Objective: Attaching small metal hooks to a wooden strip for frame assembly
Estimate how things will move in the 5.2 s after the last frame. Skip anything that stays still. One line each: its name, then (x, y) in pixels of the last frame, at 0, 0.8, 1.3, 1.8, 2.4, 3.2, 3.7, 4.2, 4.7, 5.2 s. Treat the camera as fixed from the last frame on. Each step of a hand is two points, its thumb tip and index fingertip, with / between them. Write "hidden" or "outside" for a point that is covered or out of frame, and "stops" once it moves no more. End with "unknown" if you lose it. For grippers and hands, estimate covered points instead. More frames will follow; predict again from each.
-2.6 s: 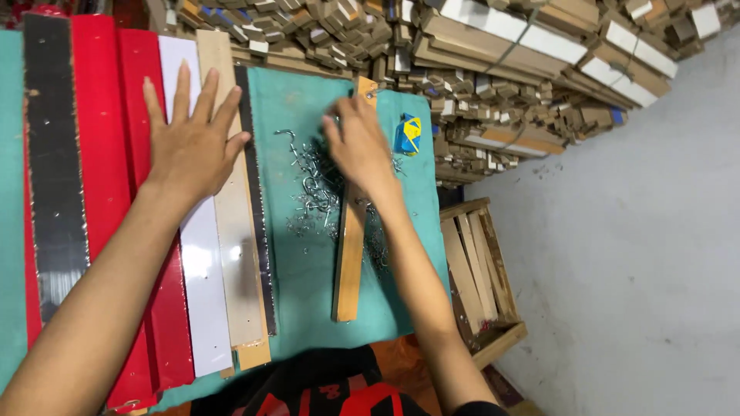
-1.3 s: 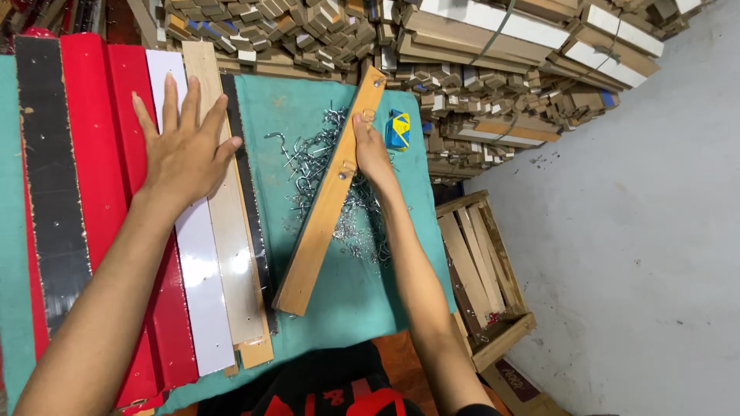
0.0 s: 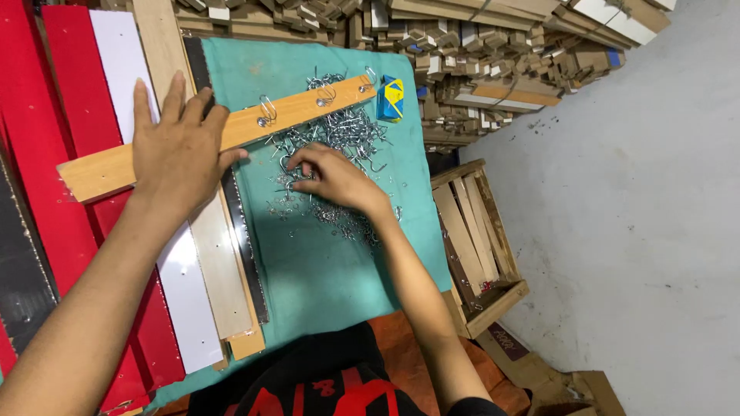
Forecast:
orange wooden strip with hooks: (225, 132) (231, 130) (260, 125) (263, 124) (261, 121) (257, 128) (258, 133) (264, 128) (276, 125) (277, 121)
metal screw hook: hidden (303, 178) (300, 150) (279, 149) (243, 143) (237, 144) (236, 143) (241, 145) (253, 151) (253, 153)
left hand: (249, 154)/(220, 110) (228, 161)/(214, 118) (253, 156)/(240, 116) (231, 181)/(218, 131) (229, 172)/(217, 127) (151, 101)/(62, 30) (145, 95)/(65, 24) (236, 198)/(220, 140) (229, 191)/(227, 134) (229, 191)/(230, 133)
right hand: (296, 189)/(290, 172) (298, 177)/(293, 144) (306, 158)/(307, 146) (286, 156)/(283, 152) (248, 148)/(249, 148) (241, 147)/(250, 150) (246, 147)/(252, 156) (250, 150)/(256, 152) (263, 157)/(264, 160) (261, 157)/(267, 171)

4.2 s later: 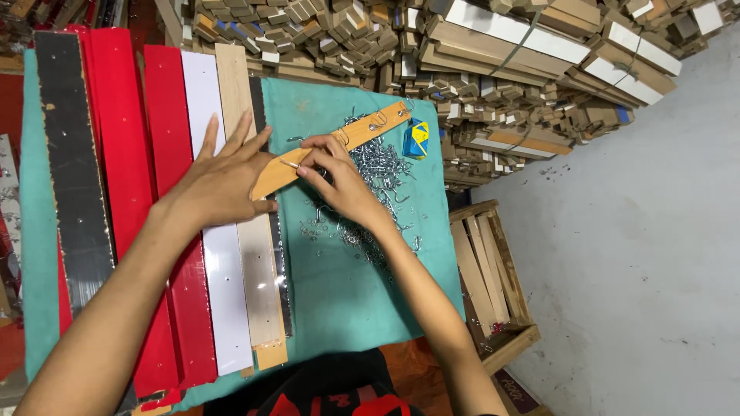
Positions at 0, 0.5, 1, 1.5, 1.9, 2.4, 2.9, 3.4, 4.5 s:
orange wooden strip with hooks: (312, 153) (321, 151) stops
left hand: (281, 211)/(272, 160) (274, 205)/(277, 156) (274, 205)/(280, 155) (273, 206)/(283, 154) (267, 207)/(282, 155) (269, 208)/(284, 155) (267, 209)/(281, 153) (276, 207)/(277, 162) (285, 195)/(289, 166)
right hand: (299, 170)/(303, 172) (309, 177)/(308, 180) (307, 177)/(310, 189) (298, 171)/(305, 182) (310, 180)/(314, 191) (314, 187)/(318, 191) (313, 179)/(309, 179) (299, 175)/(307, 186) (316, 186)/(316, 189)

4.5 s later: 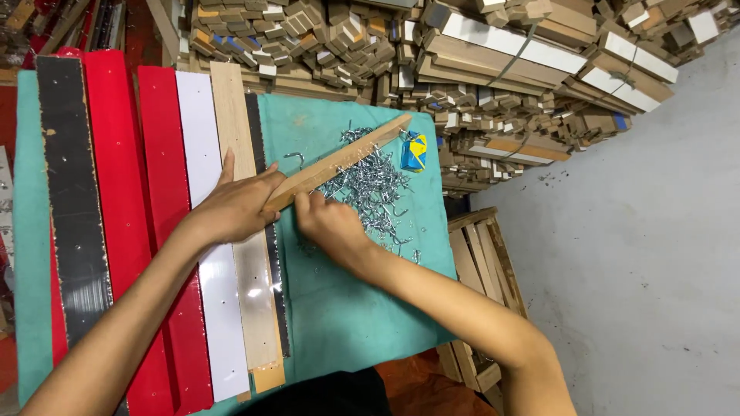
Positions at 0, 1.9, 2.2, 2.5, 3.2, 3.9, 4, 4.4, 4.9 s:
right hand: (312, 206)/(312, 209) (300, 202)/(308, 204) (295, 192)/(296, 208) (298, 199)/(305, 198) (303, 203)/(304, 201) (296, 196)/(299, 209) (295, 197)/(298, 209) (299, 213)/(301, 198) (334, 218)/(330, 212)

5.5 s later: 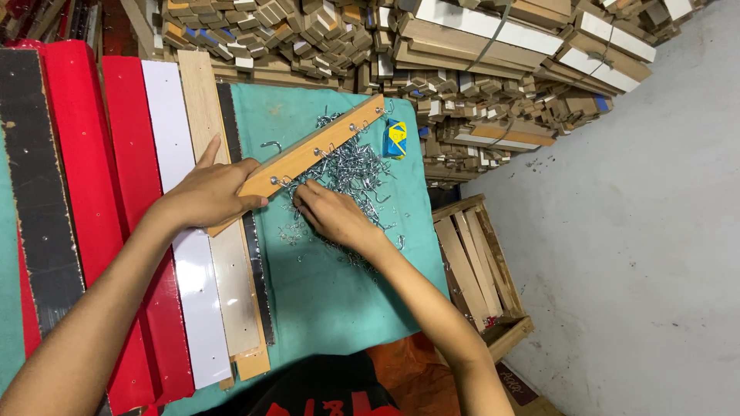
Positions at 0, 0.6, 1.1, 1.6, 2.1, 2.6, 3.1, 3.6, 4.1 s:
metal screw hook: hidden hidden (310, 188) (280, 206) (274, 196) (255, 201) (243, 202) (237, 202) (230, 198)
left hand: (264, 210)/(260, 179) (267, 199)/(263, 174) (261, 202)/(268, 164) (256, 198)/(267, 163) (259, 208)/(261, 172) (251, 237)/(246, 169) (239, 219)/(245, 154) (228, 213)/(246, 154) (220, 216)/(242, 157)
right hand: (300, 210)/(300, 206) (298, 206)/(299, 200) (305, 191)/(296, 184) (263, 212)/(255, 206) (262, 198)/(259, 185) (263, 207)/(267, 209) (253, 210)/(260, 214) (246, 205)/(254, 222) (237, 204)/(248, 210)

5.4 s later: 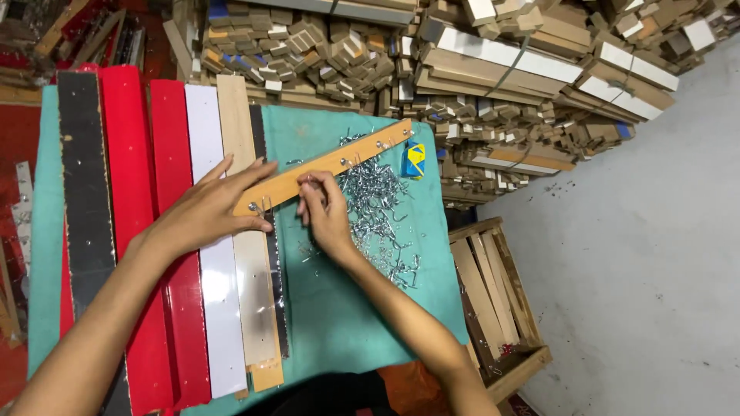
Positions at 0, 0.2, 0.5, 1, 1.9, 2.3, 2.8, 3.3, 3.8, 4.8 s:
orange wooden strip with hooks: (324, 166) (317, 155) (297, 162) (288, 175) (302, 175) (289, 176) (275, 177) (272, 178) (268, 169) (240, 188)
metal screw hook: (309, 183) (302, 173) (282, 176) hidden hidden hidden hidden hidden hidden hidden
metal screw hook: (260, 206) (255, 192) (222, 194) (213, 230) hidden hidden (173, 209) (175, 217) (167, 191) (120, 233)
left hand: (271, 238)/(270, 166) (267, 208)/(260, 134) (220, 149)/(241, 118) (287, 192)/(291, 172) (313, 188)/(290, 170) (306, 173)/(286, 164) (286, 173)/(276, 169) (276, 180)/(271, 159) (301, 181)/(279, 159) (247, 195)/(253, 162)
right hand: (303, 187)/(298, 179) (304, 175)/(298, 171) (283, 185)/(279, 179) (273, 203)/(269, 194) (327, 175)/(322, 168) (325, 175)/(320, 167) (313, 182)/(312, 173) (310, 191)/(311, 174) (356, 248)/(353, 239) (362, 231)/(362, 233)

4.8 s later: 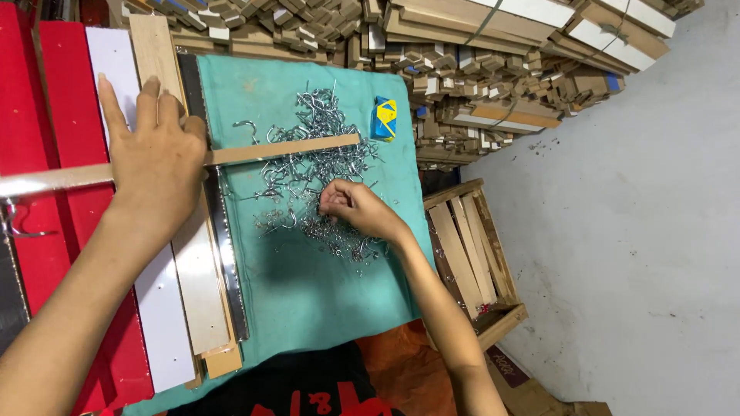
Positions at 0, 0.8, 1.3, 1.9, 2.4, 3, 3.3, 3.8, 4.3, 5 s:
orange wooden strip with hooks: (173, 163) (192, 158) (186, 167) (187, 178) (174, 177) (160, 177) (161, 176) (159, 170) (153, 167) (162, 171)
metal screw hook: hidden (143, 193) (131, 208) (128, 215) (130, 212) (131, 210) stops
metal screw hook: (18, 223) (31, 213) (23, 234) (28, 245) (12, 240) (15, 237) stops
left hand: (183, 171)/(187, 131) (260, 153)/(265, 142) (253, 149)/(259, 146) (256, 166)/(257, 160) (265, 170)/(259, 154) stops
right hand: (322, 206)/(322, 209) (332, 190)/(326, 184) (340, 171)/(330, 140) (328, 160)/(327, 156) (321, 151)/(318, 149) (323, 157)/(315, 159) (326, 152)/(321, 156) (319, 152)/(320, 154) (324, 152)/(311, 152) (326, 155)/(319, 152)

